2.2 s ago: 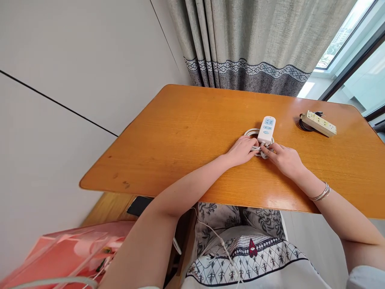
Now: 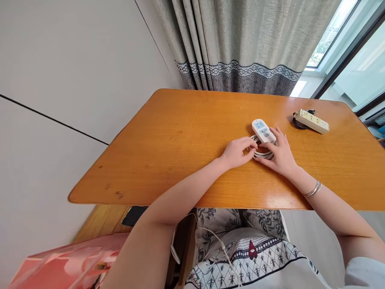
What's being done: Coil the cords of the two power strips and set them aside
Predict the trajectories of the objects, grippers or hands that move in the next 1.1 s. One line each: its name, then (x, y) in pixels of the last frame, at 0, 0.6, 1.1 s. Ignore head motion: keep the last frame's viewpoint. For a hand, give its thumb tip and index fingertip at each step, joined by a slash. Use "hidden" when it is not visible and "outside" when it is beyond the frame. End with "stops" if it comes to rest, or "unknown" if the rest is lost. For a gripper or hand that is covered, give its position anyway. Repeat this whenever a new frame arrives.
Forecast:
white power strip with coiled white cord: (263, 135) (316, 148) (342, 155)
right hand: (255, 159)/(260, 147) (302, 164)/(308, 167) (290, 166)/(295, 156)

